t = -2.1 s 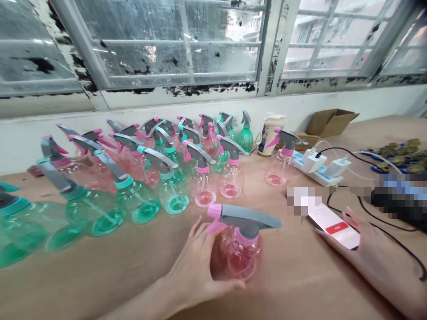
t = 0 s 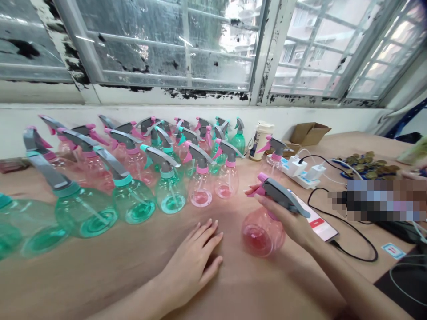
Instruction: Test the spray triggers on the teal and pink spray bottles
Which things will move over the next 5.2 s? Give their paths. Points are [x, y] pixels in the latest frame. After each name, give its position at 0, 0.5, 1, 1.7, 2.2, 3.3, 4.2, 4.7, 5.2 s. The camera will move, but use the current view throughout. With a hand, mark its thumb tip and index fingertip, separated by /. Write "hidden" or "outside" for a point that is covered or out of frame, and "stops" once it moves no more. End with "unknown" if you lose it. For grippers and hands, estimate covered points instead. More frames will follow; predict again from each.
darker pink spray bottle: [265, 224] [260, 222] [267, 226] [269, 228] [270, 225] [263, 226] [265, 233] [259, 232] [265, 240]
right hand: [258, 196]/[251, 192] [248, 202]/[255, 213] [251, 209]/[254, 216] [259, 207]/[263, 223] [257, 206]/[254, 212] [257, 206]/[247, 203] [252, 214]/[250, 217] [252, 213]/[248, 215] [253, 219]/[248, 216]

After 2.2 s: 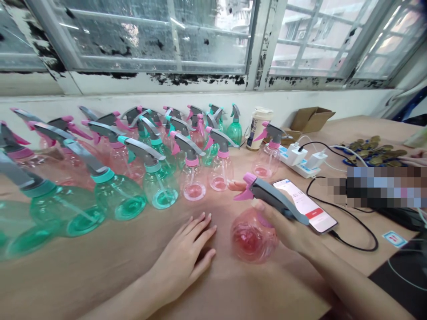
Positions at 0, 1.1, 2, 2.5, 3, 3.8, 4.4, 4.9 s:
darker pink spray bottle: [256, 227] [254, 226] [256, 233] [252, 231] [256, 236] [252, 224] [251, 168] [246, 164]
right hand: [246, 202]/[244, 207] [246, 202]/[236, 198] [240, 210]/[240, 213] [240, 209]/[237, 211] [242, 216]/[238, 212] [260, 223]/[260, 207] [248, 158]/[257, 152] [260, 158]/[263, 156]

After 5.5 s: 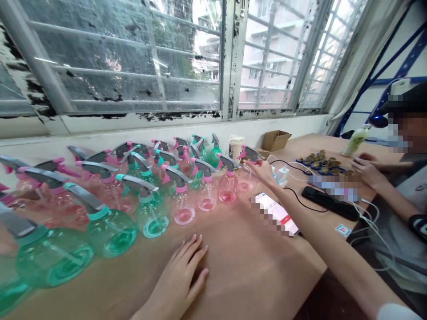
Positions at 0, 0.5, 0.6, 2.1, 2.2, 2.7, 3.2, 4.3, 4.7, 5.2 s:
pale pink spray bottle: [247, 172] [207, 243] [178, 273] hidden [133, 276] [149, 275] [152, 274] [162, 272] [159, 276] [163, 273]
left hand: [204, 270]/[209, 250] [191, 262]/[190, 238] [186, 280]/[177, 240] [155, 290]/[163, 267] stops
right hand: [249, 159]/[251, 157] [208, 215]/[212, 212] [179, 239]/[185, 237] unknown

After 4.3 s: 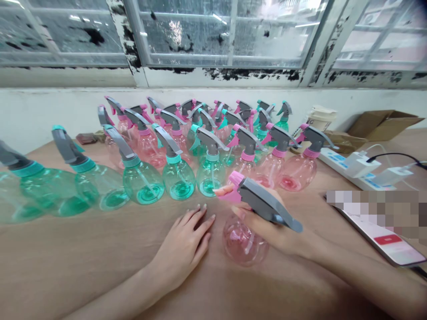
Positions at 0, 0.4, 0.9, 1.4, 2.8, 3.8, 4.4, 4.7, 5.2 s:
pale pink spray bottle: [246, 228] [249, 232] [247, 229] [250, 230] hidden [361, 155] [323, 161] [322, 166] [322, 166]
left hand: [207, 233]/[215, 219] [206, 234]/[215, 219] [207, 234]/[215, 219] [207, 233]/[215, 219] [207, 233]/[215, 220] [208, 230]/[212, 215] [204, 229]/[211, 213] [193, 235]/[202, 220] outside/[2, 243]
right hand: [233, 212]/[242, 220] [232, 209]/[244, 218] [233, 210]/[261, 220] [234, 208]/[239, 216] unknown

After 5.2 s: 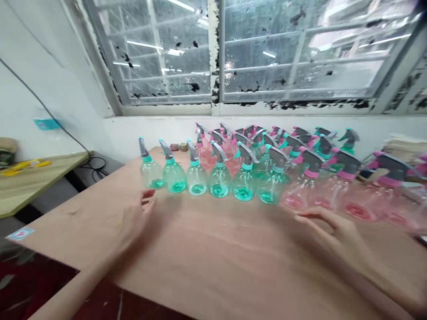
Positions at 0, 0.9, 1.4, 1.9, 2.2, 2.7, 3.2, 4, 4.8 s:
teal spray bottle: [151, 170] [148, 175] [146, 187] [254, 243] [358, 259] [366, 247] [345, 231] [339, 221] [341, 221]
left hand: [156, 196]/[156, 192] [149, 172]/[142, 168] [150, 183]/[141, 179] [275, 267]/[251, 238] [387, 303]/[340, 248] [355, 279]/[346, 229] [287, 237]/[302, 215] [275, 227]/[280, 210] [276, 228]/[281, 212]
right hand: [306, 223]/[301, 219] [279, 262]/[272, 259] [266, 253]/[261, 256] [276, 272]/[277, 201] [351, 226]/[343, 197] [361, 224]/[354, 191] [341, 211]/[320, 193] [344, 211]/[326, 198] [334, 201]/[338, 201]

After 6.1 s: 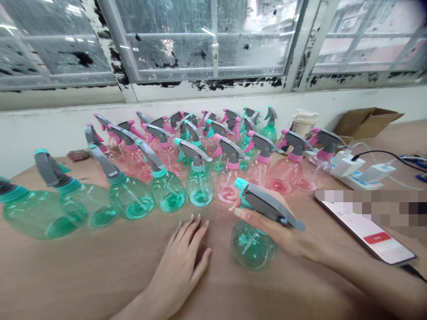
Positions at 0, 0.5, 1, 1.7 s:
right hand: [237, 211]/[240, 215] [236, 215]/[237, 215] [237, 215]/[261, 222] [237, 216]/[240, 218]

